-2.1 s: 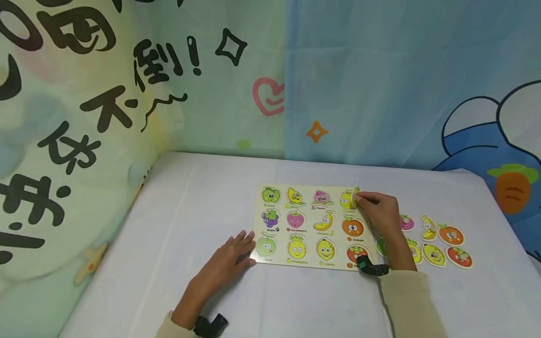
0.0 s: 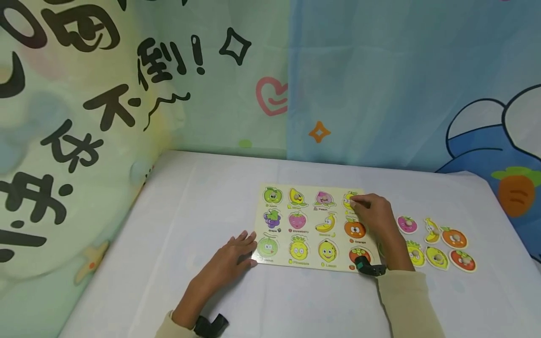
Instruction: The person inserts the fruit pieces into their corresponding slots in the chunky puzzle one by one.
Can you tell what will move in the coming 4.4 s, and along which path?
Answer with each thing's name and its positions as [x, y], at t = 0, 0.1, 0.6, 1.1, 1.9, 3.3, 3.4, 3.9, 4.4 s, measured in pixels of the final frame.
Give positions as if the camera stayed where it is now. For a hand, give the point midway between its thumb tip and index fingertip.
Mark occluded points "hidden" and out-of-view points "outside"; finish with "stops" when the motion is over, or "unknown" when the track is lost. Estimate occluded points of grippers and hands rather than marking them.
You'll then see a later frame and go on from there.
purple grape puzzle piece: [385, 223] [385, 223] [385, 223] [385, 223] [385, 223] [385, 223] [384, 220] [377, 212] [357, 210]
right hand: [359, 198] [359, 198] [359, 197] [362, 197] [392, 202] [392, 217] [393, 214] [387, 206] [368, 205]

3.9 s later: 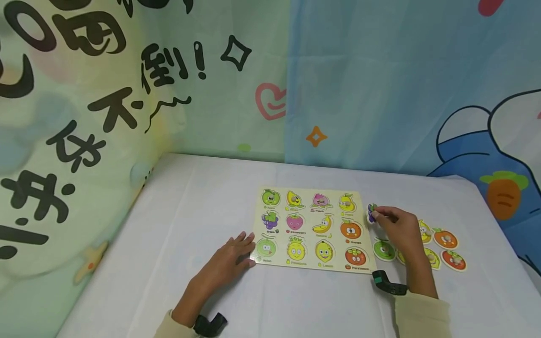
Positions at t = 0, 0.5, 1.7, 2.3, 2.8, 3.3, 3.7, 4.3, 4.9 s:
purple grape puzzle piece: [372, 213] [353, 211] [314, 211] [284, 218] [269, 220] stops
right hand: [381, 208] [363, 206] [325, 208] [295, 215] [281, 218] [281, 216] [280, 216] [280, 217] [288, 214]

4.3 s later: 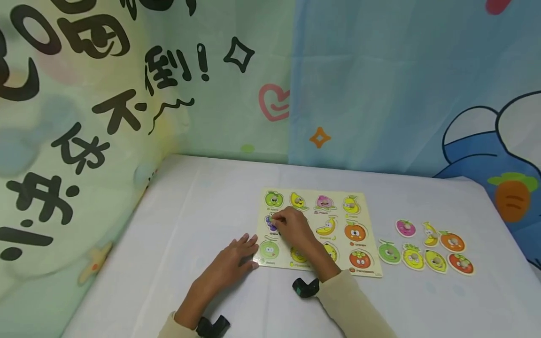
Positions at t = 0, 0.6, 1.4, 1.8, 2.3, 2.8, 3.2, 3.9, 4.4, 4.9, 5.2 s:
pink strawberry puzzle piece: [405, 228] [405, 228] [405, 228] [405, 228] [405, 228] [405, 228] [405, 228] [403, 227] [399, 223] [375, 215] [369, 214]
right hand: [283, 218] [291, 216] [324, 203] [356, 203] [386, 204] [410, 211] [416, 216] [412, 222] [409, 217] [385, 210] [377, 209]

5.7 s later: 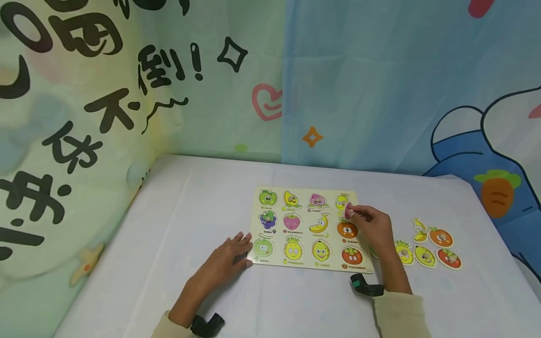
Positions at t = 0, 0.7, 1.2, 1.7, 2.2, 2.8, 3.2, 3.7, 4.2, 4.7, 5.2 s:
pink strawberry puzzle piece: [348, 211] [331, 213] [323, 214] [312, 212] [299, 216] [293, 219] stops
right hand: [357, 207] [341, 210] [334, 211] [323, 210] [310, 213] [304, 216] stops

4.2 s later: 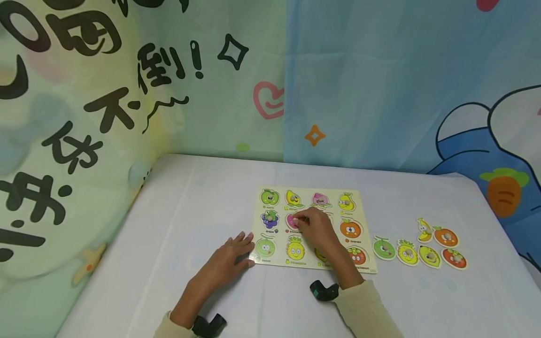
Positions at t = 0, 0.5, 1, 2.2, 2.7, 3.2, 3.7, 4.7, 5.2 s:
right hand: [304, 217] [304, 217] [304, 217] [328, 209] [367, 205] [407, 210] [436, 221] [431, 227] [430, 224]

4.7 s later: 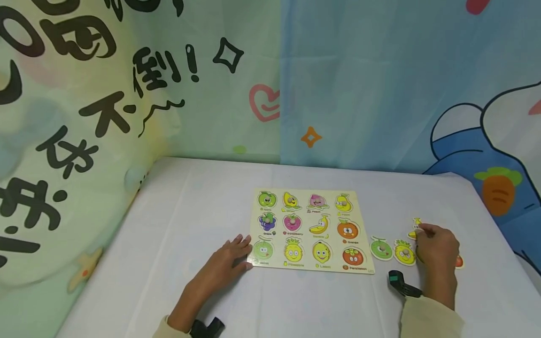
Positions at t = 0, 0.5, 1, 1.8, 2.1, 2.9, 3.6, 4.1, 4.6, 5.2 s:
yellow banana puzzle piece: [418, 229] [416, 228] [392, 217] [355, 214] [350, 213] [322, 223] stops
right hand: [427, 226] [426, 223] [399, 216] [364, 212] [358, 211] [334, 220] [330, 223] [330, 223] [330, 223] [337, 218]

